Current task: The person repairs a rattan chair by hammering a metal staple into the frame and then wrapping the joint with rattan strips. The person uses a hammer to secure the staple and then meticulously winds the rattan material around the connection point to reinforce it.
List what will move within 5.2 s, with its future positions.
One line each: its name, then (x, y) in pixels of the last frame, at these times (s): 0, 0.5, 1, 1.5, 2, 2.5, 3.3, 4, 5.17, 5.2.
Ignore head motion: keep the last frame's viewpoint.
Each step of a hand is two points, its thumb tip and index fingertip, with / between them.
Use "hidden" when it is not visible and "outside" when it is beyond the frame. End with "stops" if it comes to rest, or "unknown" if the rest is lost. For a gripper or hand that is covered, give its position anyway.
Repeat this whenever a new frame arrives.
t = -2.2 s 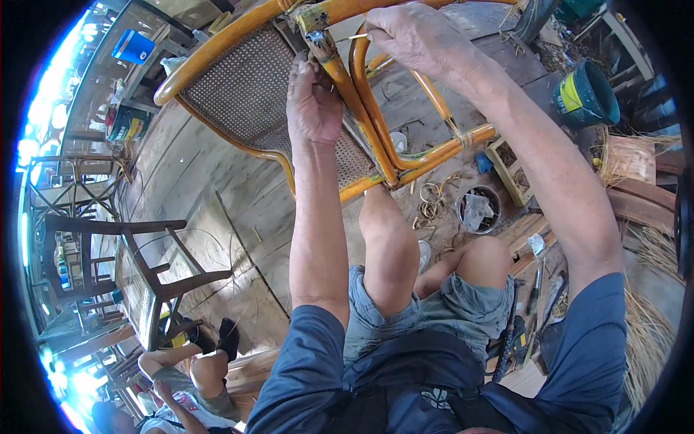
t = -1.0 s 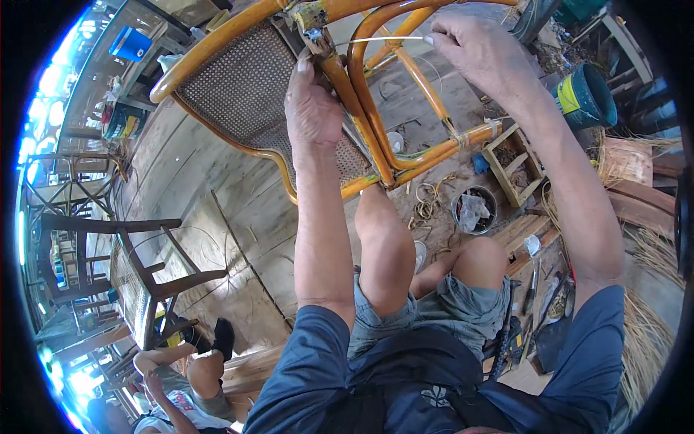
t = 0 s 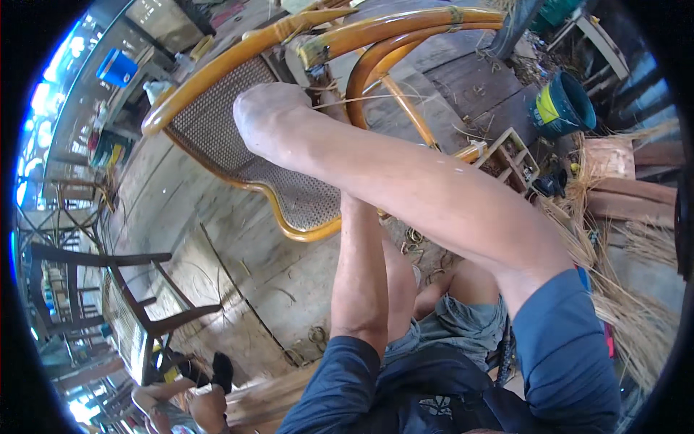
orange rattan chair with cane mesh: (325, 92) (315, 92) (318, 91) (324, 90) (322, 101) (314, 103) (311, 109) (312, 101) (307, 108) (306, 109)
thin rattan strip: (352, 100) (351, 74) (344, 64) (268, 139) (299, 179) (348, 75) (395, 103) (302, 133) (278, 177) (253, 174)
left hand: (334, 106)/(322, 100) (337, 108)/(320, 102) (337, 100)/(317, 93) (314, 78)/(317, 78) (307, 84)/(322, 67) (315, 129)/(328, 111) (334, 93)/(306, 79) (329, 91)/(288, 81) (300, 85)/(306, 86) (297, 85)/(302, 86)
right hand: (248, 138)/(246, 128) (265, 124)/(261, 114) (271, 122)/(260, 114) (359, 256)/(353, 234) (358, 79)/(345, 63) (376, 81)/(378, 70) (433, 121)/(441, 122) (305, 213)/(310, 170) (437, 219)/(425, 176) (427, 178)/(416, 143)

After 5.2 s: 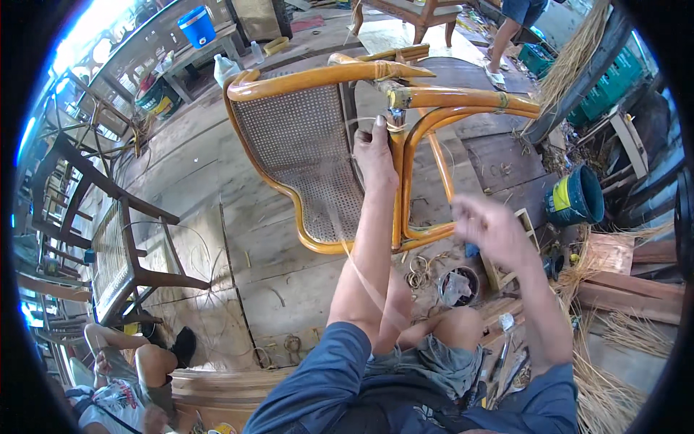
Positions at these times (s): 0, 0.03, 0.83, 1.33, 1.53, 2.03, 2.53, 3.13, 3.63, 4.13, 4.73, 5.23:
orange rattan chair with cane mesh: (374, 139) (374, 139) (379, 139) (380, 142) (380, 138) (385, 139) (383, 139) (379, 126) (383, 136) (380, 138) (374, 136) (375, 134)
thin rattan strip: (331, 184) (312, 174) (365, 182) (430, 121) (413, 123) (390, 130) (465, 194) (393, 114) (396, 124) (426, 124) (452, 125) (348, 150)
left hand: (376, 119)/(379, 121) (375, 118)/(377, 119) (392, 124)/(394, 118) (408, 136)/(385, 115) (398, 150)/(376, 125) (380, 117)/(383, 131) (376, 114)/(391, 125) (376, 118)/(379, 130) (374, 110)/(396, 112) (399, 125)/(392, 114) (392, 128)/(389, 120) (377, 120)/(382, 119)
right hand: (456, 248)/(453, 217) (456, 218)/(453, 192) (443, 121)/(451, 119) (457, 116)/(464, 120) (427, 128)/(430, 131) (374, 195)/(381, 180) (575, 291)/(574, 290) (351, 199)/(347, 175) (423, 128)/(417, 117) (453, 132)/(459, 141) (389, 143)/(395, 151) (357, 199)/(361, 180)

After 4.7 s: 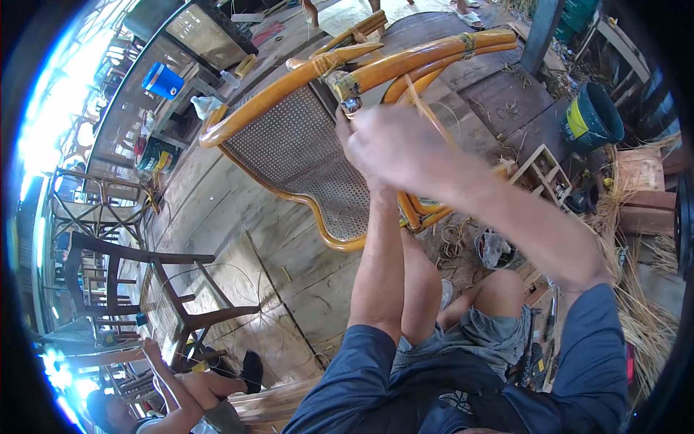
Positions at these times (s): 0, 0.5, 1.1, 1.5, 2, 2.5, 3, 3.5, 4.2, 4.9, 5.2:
orange rattan chair with cane mesh: (342, 132) (342, 129) (348, 126) (354, 131) (354, 133) (356, 129) (358, 127) (355, 132) (357, 132) (352, 131) (363, 129)
thin rattan strip: (412, 92) (316, 160) (306, 224) (354, 114) (390, 117) (405, 119) (350, 142) (345, 206) (358, 124) (354, 216) (389, 137)
left hand: (356, 117)/(352, 109) (337, 115)/(344, 111) (323, 107)/(336, 107) (327, 107)/(346, 100) (378, 116)/(343, 101) (369, 111)/(359, 107) (359, 113)/(359, 111) (334, 122)/(351, 114) (384, 120)/(392, 118) (360, 167)/(360, 159) (376, 117)/(388, 116)
right hand: (349, 139)/(362, 142) (336, 208)/(336, 186) (378, 176)/(375, 167) (380, 106)/(377, 97) (416, 129)/(417, 124) (434, 134)/(441, 138) (351, 200)/(353, 182) (409, 329)/(397, 306) (387, 124)/(379, 120) (380, 251)/(370, 226) (413, 132)/(402, 121)

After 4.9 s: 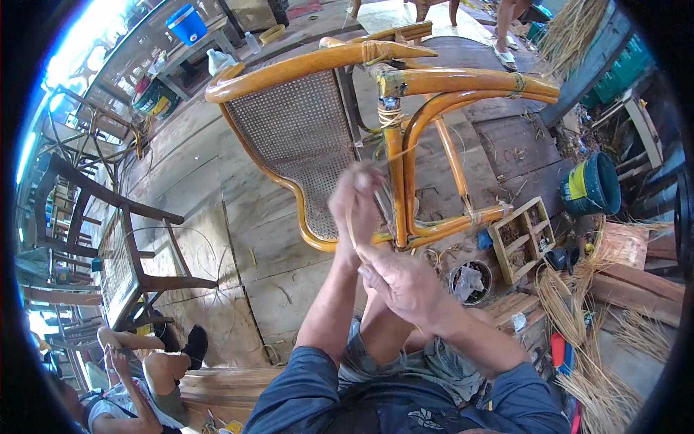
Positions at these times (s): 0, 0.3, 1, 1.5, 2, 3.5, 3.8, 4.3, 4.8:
thin rattan strip: (352, 222) (403, 150) (397, 170) (398, 149) (438, 178) (398, 132) (409, 140) (376, 151) (388, 153)
left hand: (373, 173)/(372, 164) (396, 125)/(408, 128) (390, 190)/(387, 172) (395, 130)/(406, 132) (376, 153)/(388, 143) (384, 149)/(396, 147) (383, 150)/(394, 146) (378, 155)/(384, 148) (385, 170)/(384, 153)
right hand: (371, 267)/(367, 237) (431, 153)/(423, 138) (372, 230)/(375, 213) (418, 149)/(407, 134) (474, 219)/(458, 210) (396, 159)/(395, 139) (393, 164)/(389, 147) (280, 142)/(293, 136) (277, 151)/(294, 141)

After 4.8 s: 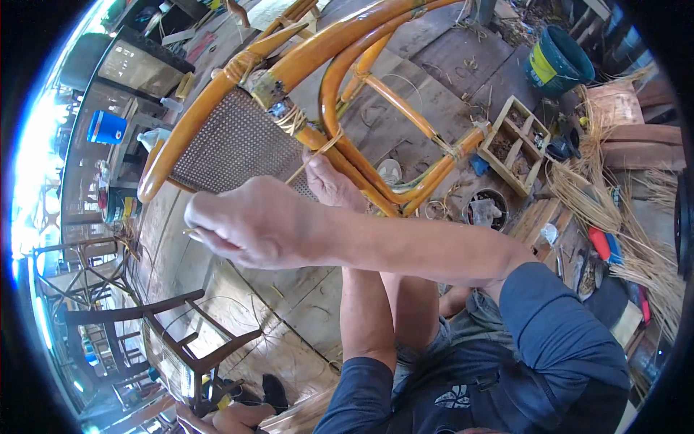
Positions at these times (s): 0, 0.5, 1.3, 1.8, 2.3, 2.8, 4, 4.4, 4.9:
thin rattan strip: (309, 162) (329, 143) (356, 145) (344, 144) (334, 146) (327, 148) (306, 153) (287, 171) (295, 169)
left hand: (330, 167)/(324, 148) (331, 195)/(336, 167) (313, 158)/(312, 142) (302, 160)/(298, 147) (299, 156)/(294, 156) (242, 157)/(256, 154) (202, 148)/(223, 145) (192, 187)/(206, 184) (201, 191)/(213, 190)
right hand: (204, 230)/(211, 212) (272, 204)/(261, 198) (394, 147)/(385, 147) (365, 141)/(363, 142) (344, 131)/(347, 114) (333, 113)/(335, 112) (365, 144)/(343, 136) (348, 116)/(336, 120) (336, 134)/(329, 135)

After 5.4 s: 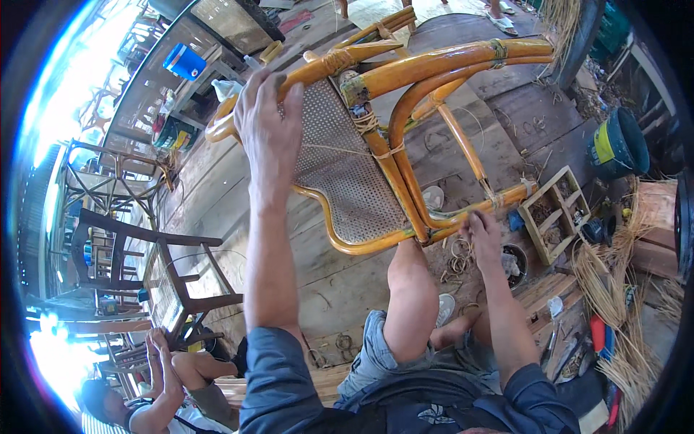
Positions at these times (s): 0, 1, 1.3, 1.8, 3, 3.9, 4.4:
orange rattan chair with cane mesh: (369, 136) (367, 147) (370, 148) (362, 143) (419, 208) (394, 215) (398, 243)
black-handled hammer: (518, 381) (518, 381) (518, 381) (518, 381) (518, 381) (537, 366) (480, 346)
left hand: (295, 86)/(278, 74) (314, 58)/(306, 68) (310, 53)/(306, 75) (318, 59)/(319, 75) (390, 179)/(369, 168) (410, 172)/(389, 145) (450, 192)/(417, 162)
right hand: (473, 215)/(467, 210) (372, 33)/(372, 22) (382, 36)/(381, 18) (389, 31)/(392, 15) (607, 277)/(606, 262) (537, 361)/(546, 350) (480, 347)/(473, 345)

